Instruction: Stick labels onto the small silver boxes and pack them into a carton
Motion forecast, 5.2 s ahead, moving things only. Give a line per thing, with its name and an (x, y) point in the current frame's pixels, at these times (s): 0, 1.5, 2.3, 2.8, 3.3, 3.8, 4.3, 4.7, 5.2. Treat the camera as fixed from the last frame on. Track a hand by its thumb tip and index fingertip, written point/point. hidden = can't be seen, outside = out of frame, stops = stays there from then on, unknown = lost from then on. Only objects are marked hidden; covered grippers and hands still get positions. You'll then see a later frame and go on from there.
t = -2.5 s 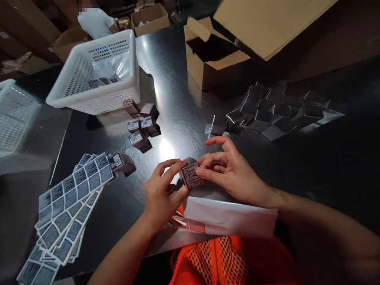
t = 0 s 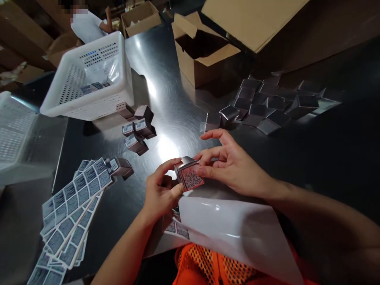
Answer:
small silver box: (189, 173) (190, 197) hidden hidden hidden hidden hidden hidden hidden
small silver box: (135, 143) (135, 143) (135, 143) (135, 143) (135, 143) (154, 146) (172, 161) (186, 173) (187, 173)
white label backing sheet: (229, 230) (229, 230) (192, 200) (190, 200) (209, 213) (211, 221) stops
left hand: (190, 182)/(180, 162) (180, 185)/(184, 180) (153, 159)/(158, 153) (154, 159)/(159, 157) (165, 162)/(170, 163) (162, 167)/(159, 179) (174, 174)/(165, 154) (182, 178)/(180, 159) (181, 179)/(180, 160)
right hand: (195, 170)/(202, 140) (199, 209)/(178, 159) (179, 190)/(170, 177) (176, 184)/(171, 180) (133, 177)/(100, 170) (158, 153)/(132, 134) (186, 184)/(182, 178) (190, 171)/(191, 140) (186, 170)/(195, 141)

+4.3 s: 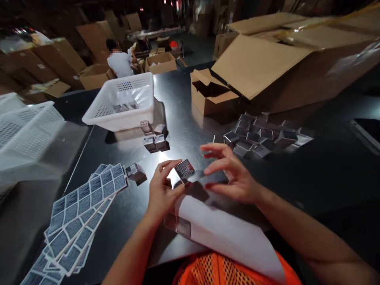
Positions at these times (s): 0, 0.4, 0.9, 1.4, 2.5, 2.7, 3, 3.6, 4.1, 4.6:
small silver box: (185, 171) (197, 182) (197, 182) (196, 183) (170, 166) (170, 165) (170, 164) (190, 180) (195, 184) (195, 184)
white label backing sheet: (223, 234) (223, 234) (223, 234) (223, 234) (209, 196) (206, 187) (204, 186) (217, 222) stops
dark square label: hidden (201, 180) (199, 179) (199, 179) (169, 168) (168, 166) (167, 165) hidden hidden hidden
left hand: (189, 180)/(182, 163) (193, 186)/(192, 169) (192, 187)/(193, 169) (192, 187)/(194, 169) (177, 171)/(164, 161) (177, 169)/(165, 161) (176, 169)/(165, 162) (193, 186)/(188, 168) (195, 191)/(192, 170) (194, 191)/(191, 171)
right hand: (203, 183)/(204, 174) (205, 175)/(205, 153) (201, 174)/(207, 154) (201, 174)/(207, 155) (187, 205)/(184, 187) (186, 196)/(180, 193) (187, 195)/(181, 198) (207, 170)/(207, 150) (203, 174)/(205, 152) (202, 174)/(205, 153)

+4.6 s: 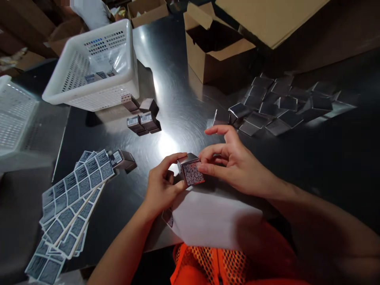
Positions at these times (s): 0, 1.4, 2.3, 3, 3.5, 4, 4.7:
small silver box: (191, 170) (189, 171) (223, 127) stops
small silver box: (123, 160) (123, 160) (123, 160) (123, 160) (123, 160) (119, 156) (180, 165)
white label backing sheet: (214, 219) (214, 219) (203, 175) (223, 159) (222, 165) (218, 200) (216, 215)
left hand: (189, 180)/(186, 157) (192, 181)/(186, 158) (157, 149)/(152, 144) (186, 169)/(174, 160) (173, 162)/(169, 152) (174, 154)/(172, 156) (183, 175)/(179, 156)
right hand: (197, 166)/(203, 136) (194, 175)/(200, 136) (180, 181)/(175, 156) (186, 166)/(185, 161) (182, 196)/(181, 200) (118, 161)/(83, 130) (198, 179)/(194, 188)

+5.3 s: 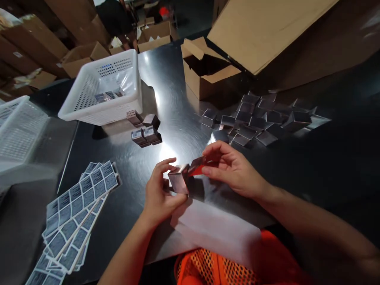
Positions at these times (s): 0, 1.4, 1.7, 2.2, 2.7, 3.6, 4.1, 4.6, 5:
small silver box: (180, 180) (187, 182) (188, 183) (188, 183) (187, 182) (156, 159) (164, 160) (168, 161) (168, 160)
white label backing sheet: (215, 230) (215, 230) (215, 230) (215, 230) (215, 230) (194, 185) (213, 176) stops
dark square label: (198, 165) (187, 184) (188, 184) (188, 184) (188, 184) (155, 157) (161, 160) stops
left hand: (180, 189)/(177, 169) (186, 184)/(181, 168) (184, 185)/(184, 170) (185, 185)/(184, 170) (186, 185)/(184, 170) (165, 160)/(150, 156) (172, 158)/(158, 159) (178, 161)/(168, 161) (178, 161)/(166, 159)
right hand: (201, 170)/(206, 158) (192, 184)/(200, 158) (191, 183)/(200, 158) (190, 182)/(200, 158) (191, 183)/(202, 158) (190, 197)/(184, 181) (175, 189)/(175, 194) (175, 198)/(174, 199) (177, 195)/(175, 197)

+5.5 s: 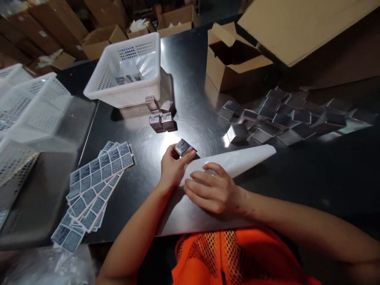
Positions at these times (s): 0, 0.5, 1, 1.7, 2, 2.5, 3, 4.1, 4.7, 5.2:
small silver box: (185, 149) (198, 161) (208, 167) (208, 167) (208, 167) (208, 167) (209, 171) hidden hidden hidden
white label backing sheet: (227, 165) (235, 201) (235, 201) (235, 201) (235, 201) (235, 201) (235, 201) (133, 230) outside hidden
dark square label: hidden (227, 158) (212, 168) (211, 168) (211, 167) (209, 169) (209, 172) hidden hidden hidden
left hand: (196, 150)/(185, 147) (205, 169)/(195, 150) (211, 177)/(204, 158) (209, 177)/(204, 157) (208, 177)/(205, 157) (211, 177)/(205, 157) (217, 181)/(209, 160) (97, 230)/(104, 236) outside (116, 155)/(111, 153)
right hand: (188, 192)/(188, 194) (233, 154)/(236, 140) (217, 163)/(223, 139) (215, 163)/(223, 142) (214, 164)/(222, 143) (213, 162)/(223, 144) (211, 171)/(217, 139) (206, 173)/(202, 150) (199, 181)/(191, 166) (201, 182)/(191, 172)

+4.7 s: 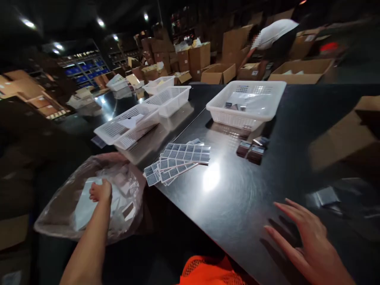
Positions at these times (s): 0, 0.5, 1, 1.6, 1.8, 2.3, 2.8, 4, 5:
small silver box: (256, 153) (256, 153) (256, 153) (256, 153) (256, 153) (256, 153) (256, 153) (286, 209) (290, 212)
sheet of dark labels: (185, 153) (189, 149) (202, 152) (241, 200) (238, 198) (239, 199) (231, 198) (246, 209) (246, 209)
dark square label: hidden hidden hidden (280, 214) (278, 215) (281, 214) (272, 208) (357, 222) (304, 214)
left hand: (122, 169)/(118, 169) (201, 151)/(197, 147) (219, 152)/(211, 151) (259, 194)/(256, 200) (265, 190)/(253, 197) (274, 191)/(255, 198) (262, 178)/(249, 185) (281, 212)/(289, 195) (281, 213)/(293, 198)
right hand: (273, 226)/(274, 205) (271, 228)/(263, 211) (288, 227)/(293, 208) (286, 219)/(284, 204) (282, 214)/(279, 207) (283, 212)/(282, 199) (278, 209)/(272, 209) outside (310, 213)/(328, 196)

